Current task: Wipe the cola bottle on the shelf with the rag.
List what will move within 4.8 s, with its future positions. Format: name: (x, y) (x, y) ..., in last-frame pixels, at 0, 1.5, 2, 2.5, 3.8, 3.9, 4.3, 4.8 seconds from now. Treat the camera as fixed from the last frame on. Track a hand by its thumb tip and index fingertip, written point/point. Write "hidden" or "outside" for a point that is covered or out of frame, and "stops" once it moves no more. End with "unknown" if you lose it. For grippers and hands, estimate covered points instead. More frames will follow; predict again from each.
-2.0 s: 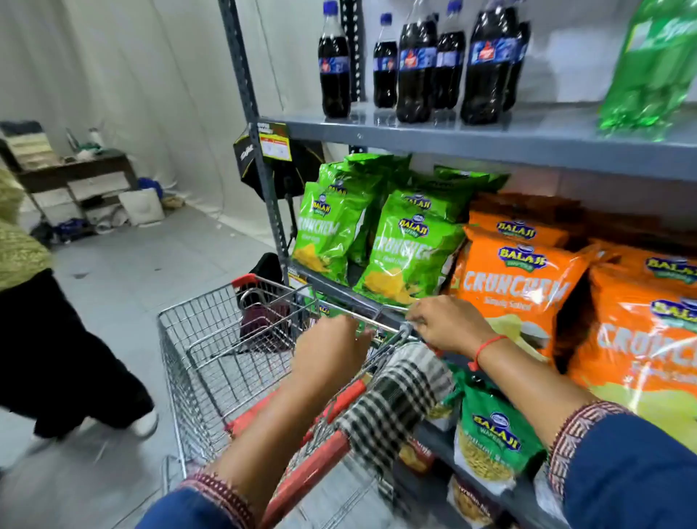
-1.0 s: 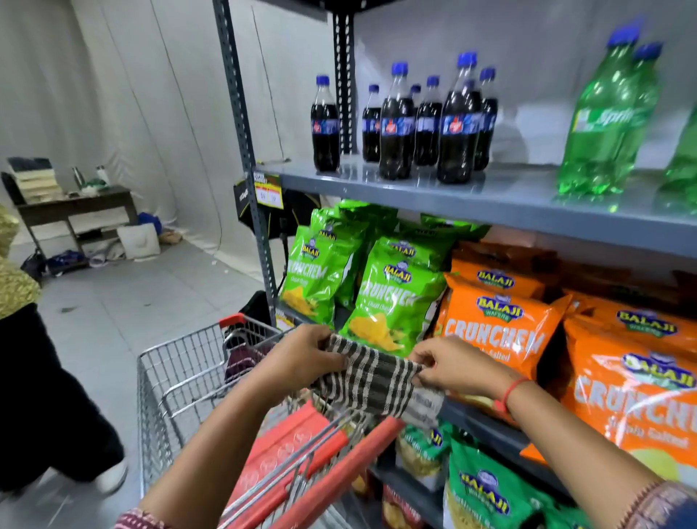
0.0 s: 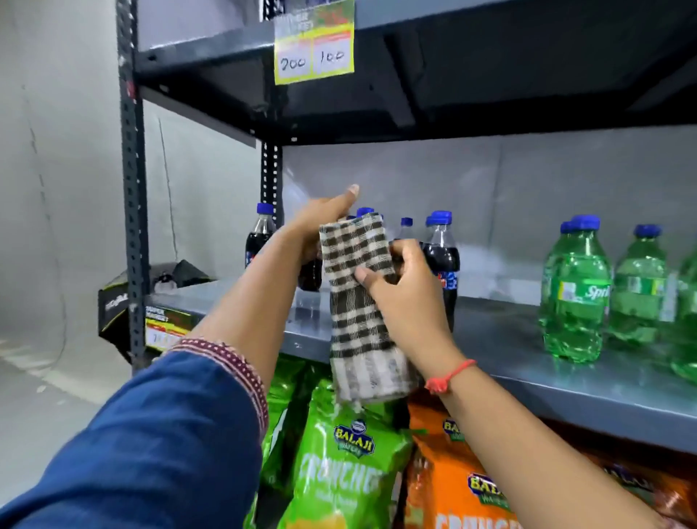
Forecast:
black and white checkered rag: (362, 309) (350, 301) (347, 307) (345, 301) (344, 321) (340, 316) (347, 304) (340, 293)
left hand: (361, 190)/(359, 220) (373, 206)/(380, 218) (376, 209)/(390, 214) (373, 209)/(388, 216) (378, 204)/(382, 217) stops
right hand: (356, 264)/(375, 252) (338, 297)/(348, 241) (344, 294)/(345, 245) (347, 291)/(333, 244) (350, 303)/(333, 263) (345, 301)/(339, 261) (364, 296)/(363, 246) (327, 295)/(361, 246)

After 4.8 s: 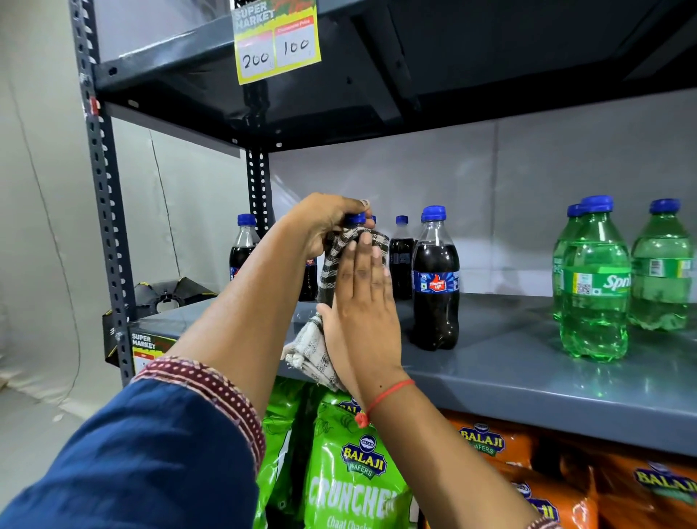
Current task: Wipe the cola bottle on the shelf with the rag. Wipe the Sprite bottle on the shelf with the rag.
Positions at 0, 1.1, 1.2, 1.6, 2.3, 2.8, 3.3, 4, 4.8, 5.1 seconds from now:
black and white checkered rag: (329, 305) (460, 342) (468, 333) (414, 316) (416, 315) (422, 315) (419, 323) (565, 355) (598, 344) (591, 342)
left hand: (367, 208)/(371, 220) (433, 155)/(436, 169) (458, 177)/(453, 203) (445, 200)/(445, 210) (450, 199)/(446, 211) (452, 201)/(452, 211) (450, 202)/(452, 213) (497, 133)/(485, 172) (624, 201)/(628, 202) (623, 189)/(632, 200)
right hand: (317, 308)/(350, 252) (483, 345)/(488, 282) (490, 331)/(493, 269) (403, 301)/(439, 234) (437, 283)/(441, 227) (443, 287)/(439, 229) (451, 311)/(452, 248) (611, 349)/(606, 272) (614, 315)/(640, 259) (587, 313)/(639, 262)

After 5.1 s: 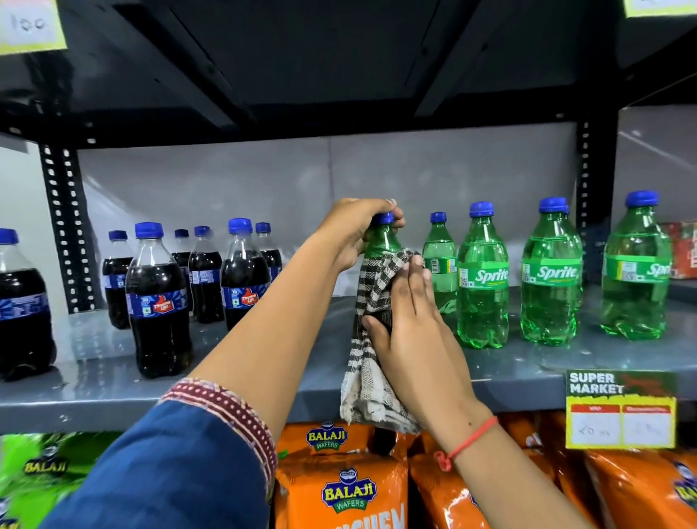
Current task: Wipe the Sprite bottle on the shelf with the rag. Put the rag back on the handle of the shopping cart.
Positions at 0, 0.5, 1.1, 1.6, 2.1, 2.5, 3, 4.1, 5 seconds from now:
black and white checkered rag: (372, 336) (366, 327) (367, 330) (386, 360) (436, 383) (394, 478) outside outside outside
left hand: (394, 205)/(400, 214) (391, 208)/(402, 215) (395, 208)/(405, 217) (399, 205)/(406, 216) (419, 277)/(416, 293) (384, 352)/(379, 363) outside outside unknown
right hand: (368, 311)/(402, 265) (400, 293)/(395, 243) (390, 289)/(397, 237) (426, 328)/(414, 267) (425, 338)/(420, 293) (366, 382)/(368, 355) (394, 495)/(388, 488) outside outside

